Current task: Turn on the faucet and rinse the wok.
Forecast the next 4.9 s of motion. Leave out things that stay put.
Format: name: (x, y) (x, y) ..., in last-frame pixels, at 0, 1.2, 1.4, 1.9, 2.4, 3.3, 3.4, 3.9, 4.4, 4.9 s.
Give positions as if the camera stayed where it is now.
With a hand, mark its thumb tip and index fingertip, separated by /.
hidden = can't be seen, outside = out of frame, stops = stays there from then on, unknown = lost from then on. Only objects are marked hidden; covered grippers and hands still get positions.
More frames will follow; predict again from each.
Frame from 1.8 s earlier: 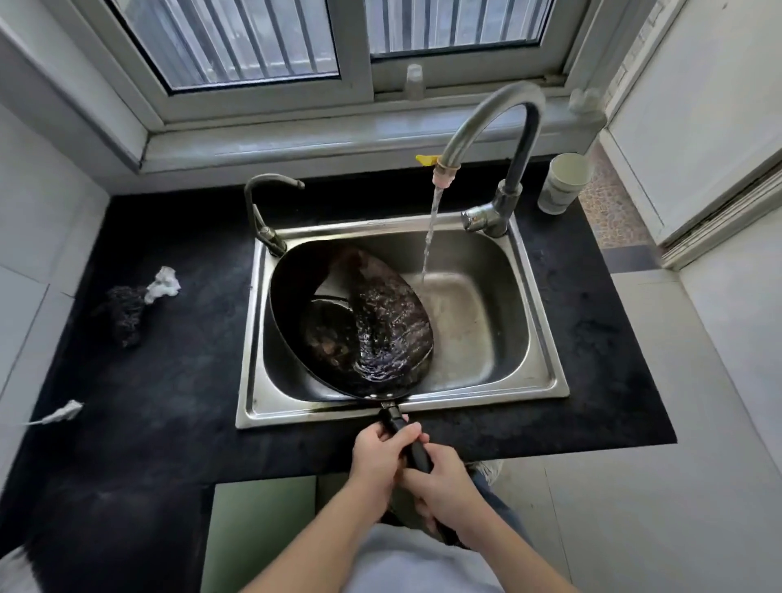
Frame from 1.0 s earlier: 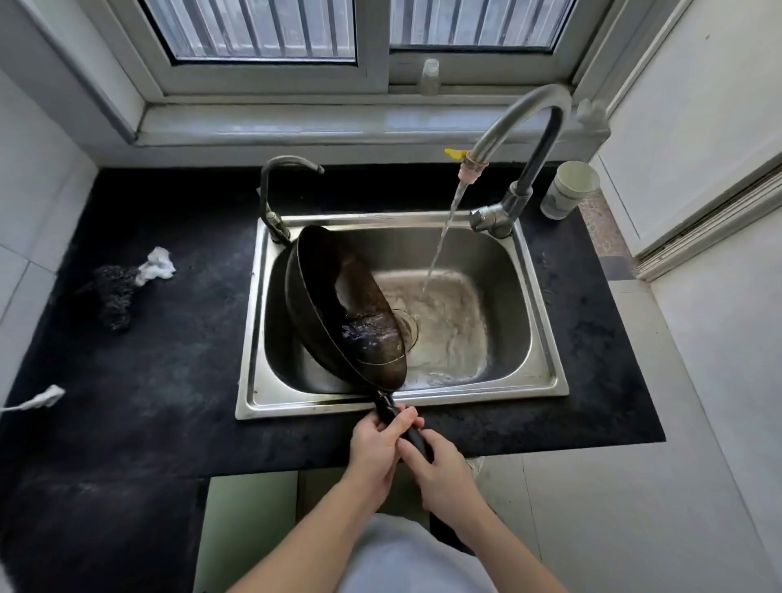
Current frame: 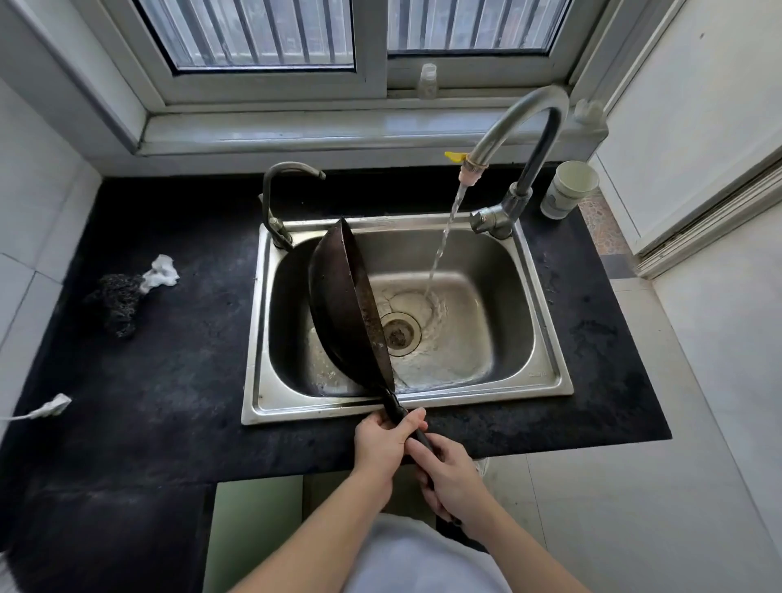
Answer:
black wok: (348, 309) (340, 313) (350, 298) (407, 291) (435, 272) (416, 235) (412, 230) (411, 223) (437, 235) (425, 281)
left hand: (423, 416)/(415, 420) (428, 411)/(418, 415) (426, 406)/(423, 405) (461, 395)/(464, 393) (489, 379)/(491, 378) (479, 331)/(476, 329) (475, 326)/(471, 323) (479, 316)/(476, 311) (501, 336)/(497, 331) (492, 380)/(493, 374)
right hand: (408, 442)/(406, 459) (417, 437)/(425, 436) (423, 434)/(428, 434) (466, 427)/(469, 439) (494, 413)/(491, 414) (486, 355)/(492, 369) (482, 348)/(490, 364) (488, 337)/(498, 352) (506, 369)/(513, 374) (490, 427)/(490, 407)

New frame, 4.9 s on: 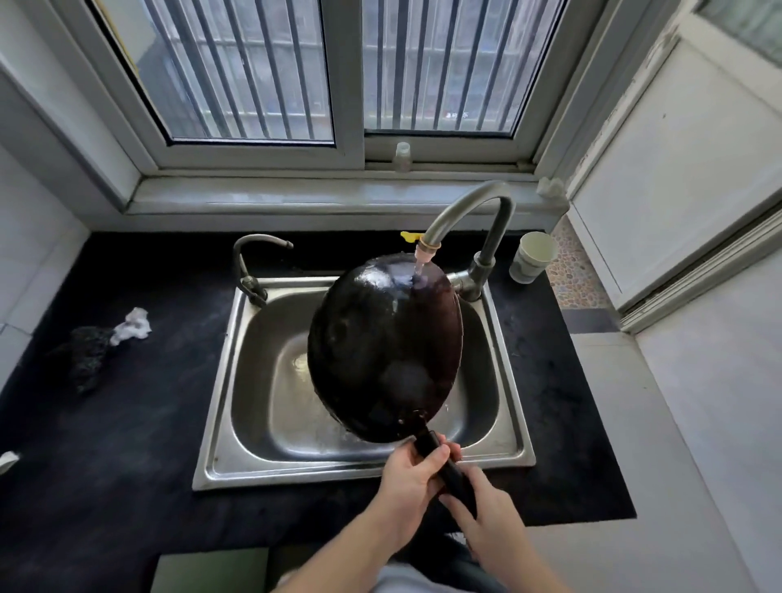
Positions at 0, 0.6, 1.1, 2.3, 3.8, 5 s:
black wok: (385, 347) (383, 363) (392, 372) (410, 324) (389, 318) (354, 332)
left hand: (445, 454)/(447, 447) (432, 480)/(439, 475) (441, 488)/(448, 481) (476, 429)/(479, 425) (459, 413)/(463, 410) (421, 419)/(427, 414)
right hand: (443, 503)/(444, 482) (426, 513)/(438, 510) (423, 529)/(444, 526) (460, 472)/(461, 474) (451, 455)/(464, 463) (432, 452)/(452, 455)

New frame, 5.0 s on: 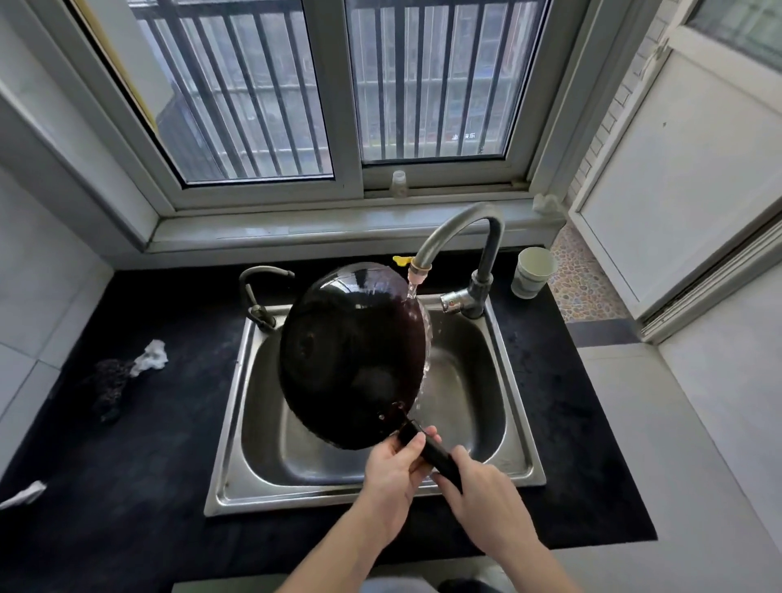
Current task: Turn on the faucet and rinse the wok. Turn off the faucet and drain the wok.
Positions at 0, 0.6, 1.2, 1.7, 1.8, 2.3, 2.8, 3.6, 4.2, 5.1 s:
black wok: (353, 355) (364, 368) (360, 366) (368, 377) (373, 378) (374, 376) (376, 378) (381, 379) (372, 381) (368, 393)
left hand: (421, 439)/(429, 434) (453, 474)/(455, 466) (418, 480)/(429, 468) (411, 487)/(425, 495) (411, 495)/(423, 505) (418, 505)/(428, 517) (418, 501)/(422, 510) (414, 495)/(422, 505) (418, 506)/(426, 510) (412, 508)/(433, 514)
right hand: (433, 472)/(454, 475) (450, 498)/(463, 520) (401, 514)/(401, 514) (392, 530)/(396, 539) (397, 531)/(401, 528) (391, 536)/(395, 538) (447, 385)/(451, 347) (456, 357)/(447, 311) (415, 548)/(443, 557) (401, 532)/(403, 575)

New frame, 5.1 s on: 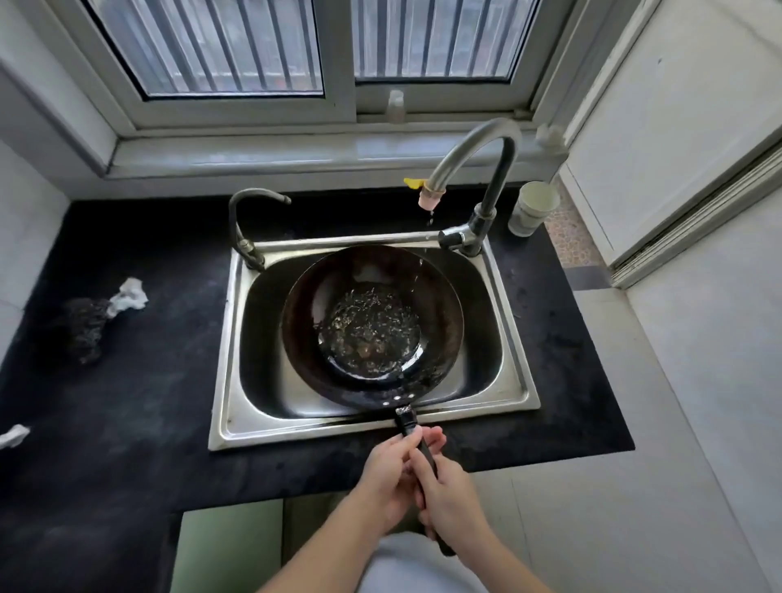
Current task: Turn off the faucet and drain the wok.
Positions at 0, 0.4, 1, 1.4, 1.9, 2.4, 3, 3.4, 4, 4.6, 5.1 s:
black wok: (373, 326) (373, 328) (388, 332) (357, 312) (373, 327) (362, 317) (380, 312) (367, 326) (372, 314) (351, 316) (336, 321)
left hand: (420, 432)/(439, 437) (434, 442)/(439, 436) (468, 438)/(467, 430) (450, 408)/(447, 402) (453, 437)/(452, 430) (435, 424)/(435, 418) (451, 421)/(450, 415) (442, 431)/(440, 423) (450, 422)/(449, 413) (431, 428)/(429, 421) (416, 429)/(414, 423)
right hand: (412, 453)/(415, 489) (417, 468)/(421, 506) (455, 467)/(467, 502) (441, 441)/(453, 470) (440, 466)/(448, 496) (423, 452)/(433, 484) (438, 449)/(448, 481) (429, 457)/(440, 488) (432, 471)/(449, 484) (422, 481)/(432, 476) (403, 472)/(415, 483)

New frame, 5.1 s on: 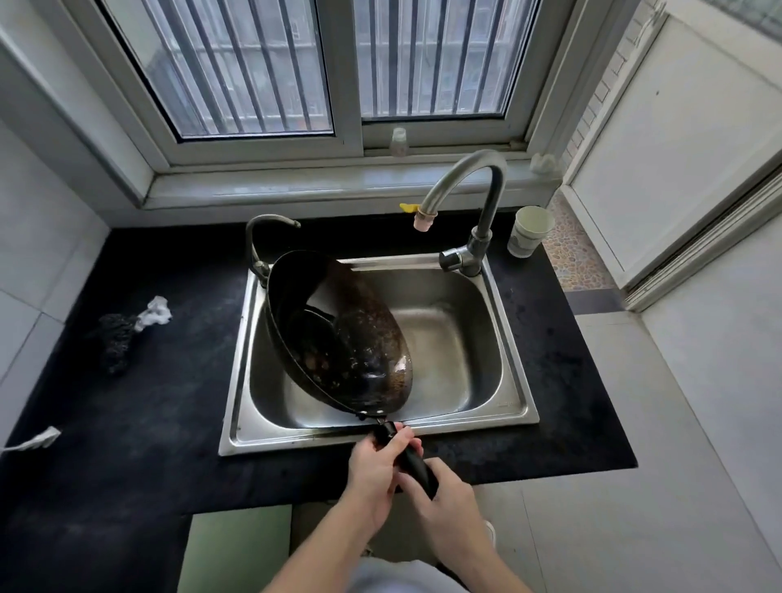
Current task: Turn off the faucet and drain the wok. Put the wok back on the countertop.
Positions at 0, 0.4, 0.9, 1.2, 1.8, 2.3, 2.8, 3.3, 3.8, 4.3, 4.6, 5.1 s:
black wok: (338, 333) (322, 337) (329, 341) (335, 336) (348, 334) (353, 333) (349, 335) (357, 339) (348, 340) (321, 402) (257, 545) outside
left hand: (412, 436)/(411, 431) (402, 442)/(399, 436) (407, 448)/(401, 444) (411, 446)/(403, 443) (416, 442)/(409, 448) (417, 440)/(408, 448) (409, 441)/(410, 445) (408, 447)/(417, 441) (411, 449)/(418, 443) (432, 476)/(434, 463) (412, 577)/(413, 562) outside
right hand: (399, 477)/(410, 488) (391, 483)/(402, 498) (399, 485)/(404, 499) (406, 484)/(406, 499) (412, 479)/(406, 496) (409, 474)/(399, 491) (404, 477)/(404, 494) (387, 504)/(394, 516) (395, 494)/(405, 521) (447, 535)/(464, 553) outside outside

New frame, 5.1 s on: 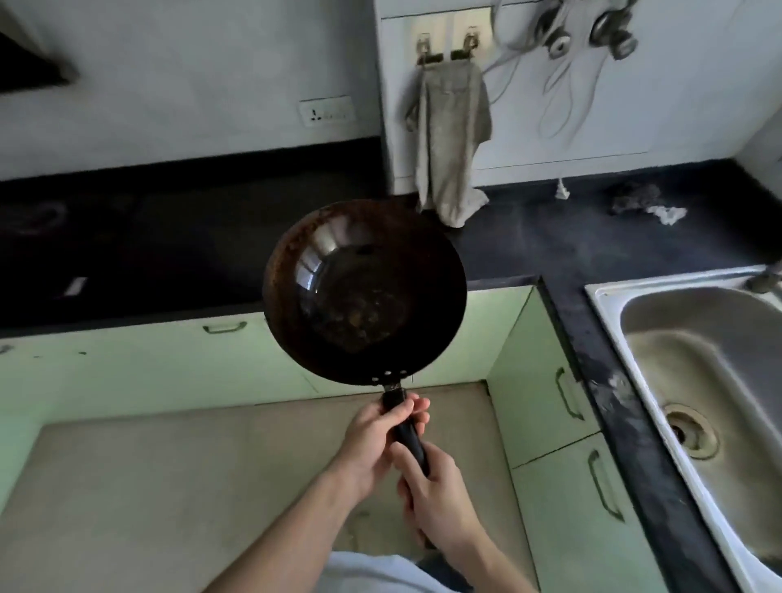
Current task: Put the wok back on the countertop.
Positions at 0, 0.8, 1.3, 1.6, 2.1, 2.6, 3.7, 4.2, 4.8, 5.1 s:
black wok: (364, 292) outside outside outside outside outside outside outside outside outside
left hand: (412, 406)/(421, 404) (66, 556)/(82, 543) outside outside outside outside outside outside outside outside
right hand: (394, 450)/(402, 478) outside outside outside outside outside outside outside outside outside

